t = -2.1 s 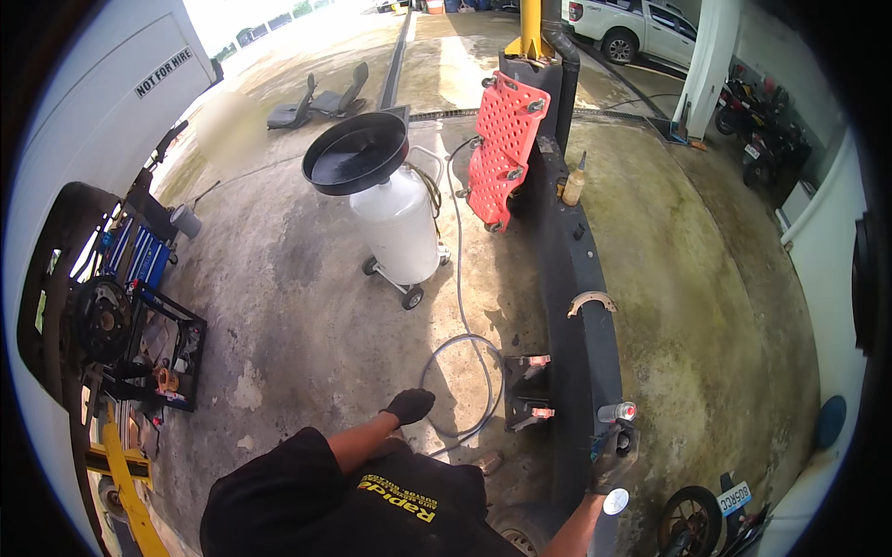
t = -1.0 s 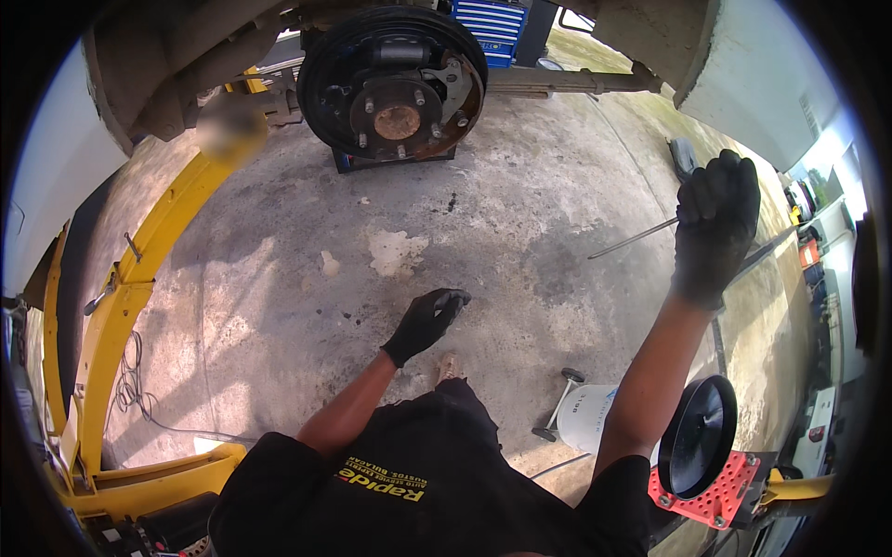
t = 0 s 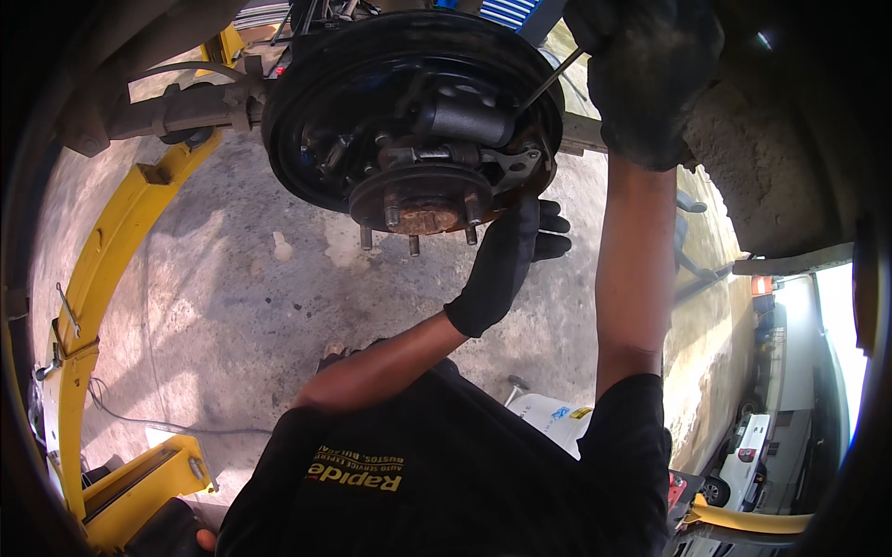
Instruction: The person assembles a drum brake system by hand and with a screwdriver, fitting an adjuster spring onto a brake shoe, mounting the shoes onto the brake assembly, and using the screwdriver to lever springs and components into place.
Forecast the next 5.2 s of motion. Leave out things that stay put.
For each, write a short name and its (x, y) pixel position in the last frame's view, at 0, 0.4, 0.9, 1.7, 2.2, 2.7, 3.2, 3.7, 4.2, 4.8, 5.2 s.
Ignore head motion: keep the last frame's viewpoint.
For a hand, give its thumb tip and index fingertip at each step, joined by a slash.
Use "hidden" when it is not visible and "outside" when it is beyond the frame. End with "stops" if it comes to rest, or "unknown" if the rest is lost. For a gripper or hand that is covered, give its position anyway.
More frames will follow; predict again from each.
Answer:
long screwdriver: (566, 64) (559, 67) (557, 67) (560, 62) (565, 69) (578, 69) (626, 292) (608, 292) (590, 293) (525, 305) (518, 324)
brake shoe with lever: (527, 167) (530, 169) (534, 164) (537, 163) (544, 173) (537, 161) (530, 169) stops
left hand: (529, 204)/(553, 207) (514, 188)/(537, 190) (521, 190)/(539, 193) (522, 187)/(543, 196) (534, 197)/(556, 207) (519, 180)/(549, 198) (471, 313)/(471, 312) (408, 354)/(417, 337) (326, 182)/(332, 156) (376, 164)/(386, 149) (384, 164)/(394, 145)
right hand: outside outside outside outside outside outside (631, 264)/(624, 277) (469, 410)/(468, 420) (634, 257)/(621, 257) (529, 268)/(525, 260) (510, 293)/(507, 288)

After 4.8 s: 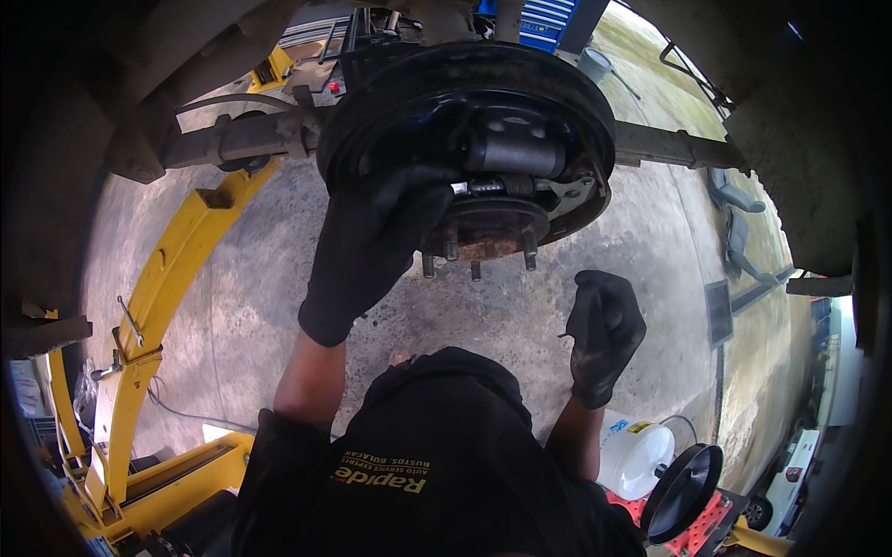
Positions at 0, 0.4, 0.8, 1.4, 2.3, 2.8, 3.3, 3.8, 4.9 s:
long screwdriver: (583, 327) (576, 343) (665, 292) (667, 239) (638, 121) (620, 102) (619, 104) (616, 87) (599, 99)
left hand: (433, 196)/(442, 179) (442, 194)/(450, 175) (460, 190)/(461, 168) (457, 181)/(452, 170) (506, 220)/(466, 171) (506, 255)/(459, 187) (476, 249)/(443, 199) (461, 227)/(435, 182) (457, 204)/(444, 163)
right hand: (587, 290)/(584, 281) (569, 313)/(566, 308) (785, 358)/(773, 336) (834, 351)/(808, 336) (707, 30)/(710, 17) (705, 1)/outside outside outside outside

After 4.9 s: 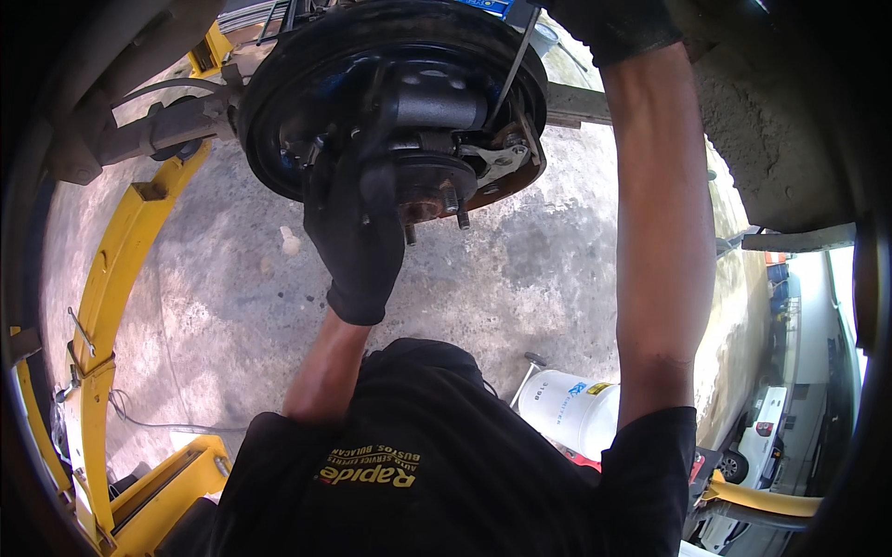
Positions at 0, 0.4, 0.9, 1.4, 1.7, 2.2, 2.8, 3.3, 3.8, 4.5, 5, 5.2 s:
long screwdriver: (524, 49) (521, 42) (544, 73) (545, 76) (595, 80) (535, 255) (498, 233) (506, 205) (496, 209) (491, 209) (482, 210) (478, 218)
brake adjuster rod with spring: (422, 142) (416, 137) (424, 144) (426, 166) (432, 145) (412, 145) (405, 142) (405, 144) (405, 142) (400, 144) (393, 140) (393, 147)
left hand: (374, 166)/(361, 126) (364, 160)/(357, 124) (372, 180)/(358, 137) (368, 197)/(360, 154) (366, 185)/(353, 146) (343, 160)/(367, 138) (344, 143)/(351, 127) (351, 148)/(364, 135) (354, 130)/(353, 130) (339, 164)/(355, 133) (347, 163)/(358, 131) (336, 151)/(350, 134)
right hand: outside outside outside outside (740, 67)/(717, 52) (501, 229)/(505, 205) (456, 208)/(452, 153) (458, 197)/(451, 143) (456, 198)/(453, 149) (451, 197)/(450, 151) (447, 197)/(450, 159) (444, 197)/(449, 168)

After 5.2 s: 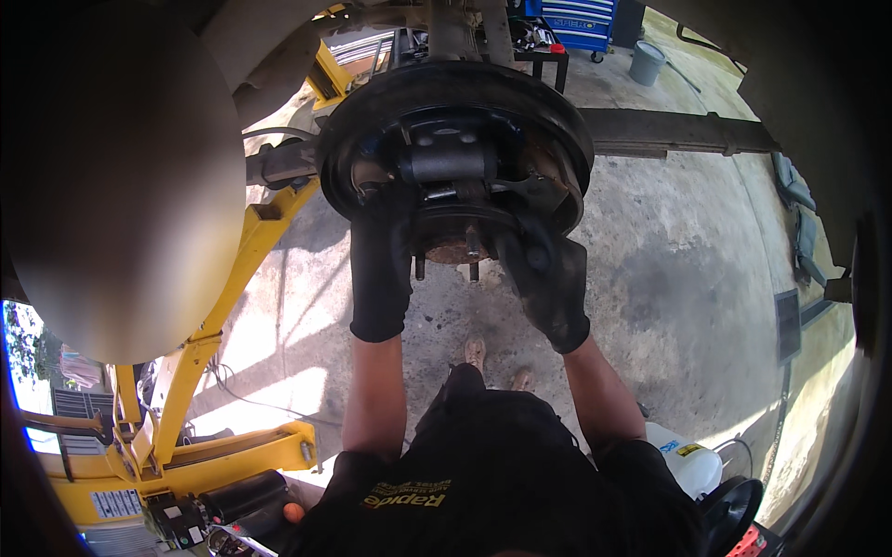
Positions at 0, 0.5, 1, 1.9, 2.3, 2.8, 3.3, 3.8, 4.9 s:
long screwdriver: (538, 259) (559, 265) (558, 268) (556, 272) (554, 274) (551, 271) (551, 271) (546, 267) (548, 263)
brake adjuster rod with spring: (454, 191) (479, 197) (470, 199) (472, 202) (474, 205) (470, 209) (465, 202) stops
left hand: (402, 196)/(417, 181) (409, 219)/(418, 195) (418, 209)/(419, 211) (414, 211)/(417, 202) (407, 220)/(417, 190) (406, 232)/(407, 199) (428, 207)/(429, 183) (442, 196)/(440, 175) (425, 204)/(430, 175)
right hand: (505, 237)/(509, 209) (532, 242)/(527, 229) (531, 242)/(527, 229) (532, 250)/(528, 236) (521, 250)/(526, 233) (514, 249)/(524, 230) (512, 253)/(523, 233) (514, 247)/(521, 229) (505, 244)/(519, 228)

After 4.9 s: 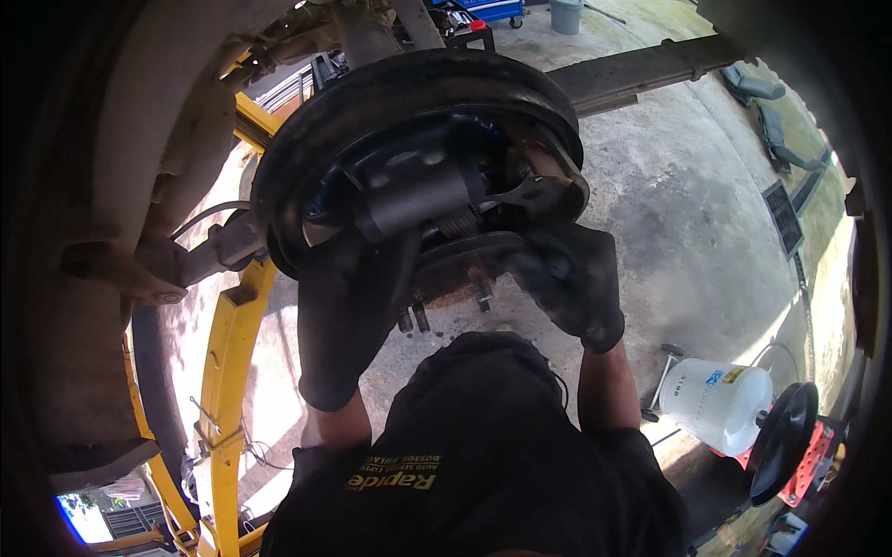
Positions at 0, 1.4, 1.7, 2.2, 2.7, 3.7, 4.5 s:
long screwdriver: (560, 269) (593, 216) (595, 182) (543, 258) (480, 86) (507, 65) (649, 249)
left hand: (401, 248)/(396, 213) (417, 236)/(415, 220) (418, 228)/(422, 229) (412, 222)/(417, 223) (403, 223)/(395, 206) (387, 237)/(388, 213) (399, 251)/(399, 224)

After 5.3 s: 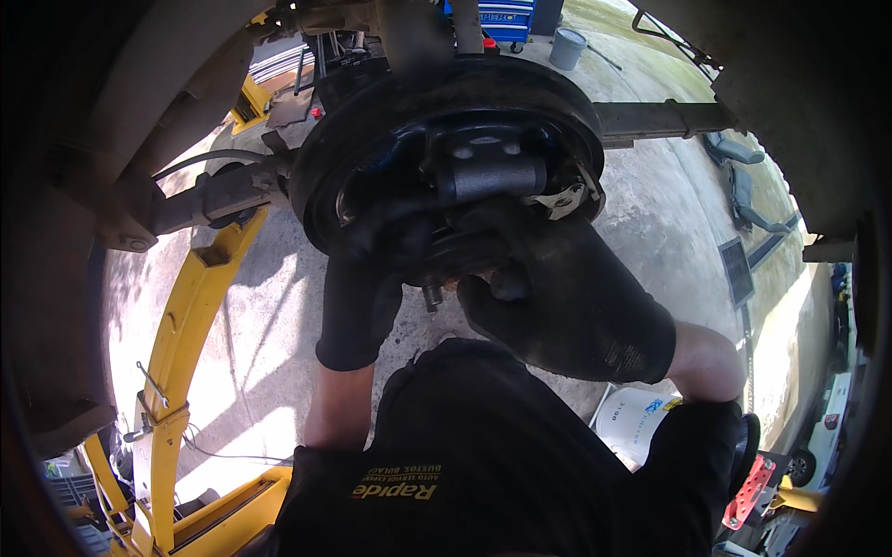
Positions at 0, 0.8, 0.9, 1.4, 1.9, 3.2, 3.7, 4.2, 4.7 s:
long screwdriver: (510, 284) (512, 297) (513, 293) (604, 246) (573, 280) (609, 213) (608, 213) (606, 215) (595, 212)
brake adjuster rod with spring: (457, 217) (451, 229) (446, 235) (507, 220) (474, 230) (473, 207) (470, 205) (460, 203) (444, 200)
brake shoe with lever: (576, 192) (576, 192) (576, 192) (576, 192) (580, 190) (570, 190) (568, 185) (569, 192) (557, 196)
left hand: (422, 228)/(427, 202) (417, 243)/(417, 218) (416, 248)/(419, 222) (389, 225)/(383, 208) (400, 222)/(396, 205) (411, 231)/(418, 208) (412, 228)/(401, 196) (389, 221)/(380, 191) (389, 241)/(408, 210)
right hand: (482, 289)/(457, 235) (477, 270)/(470, 210) (477, 267)/(469, 207) (463, 259)/(449, 206) (554, 244)/(553, 200) (569, 200)/(595, 161) (570, 201)/(594, 164) (566, 198)/(588, 168) (561, 201)/(588, 164)

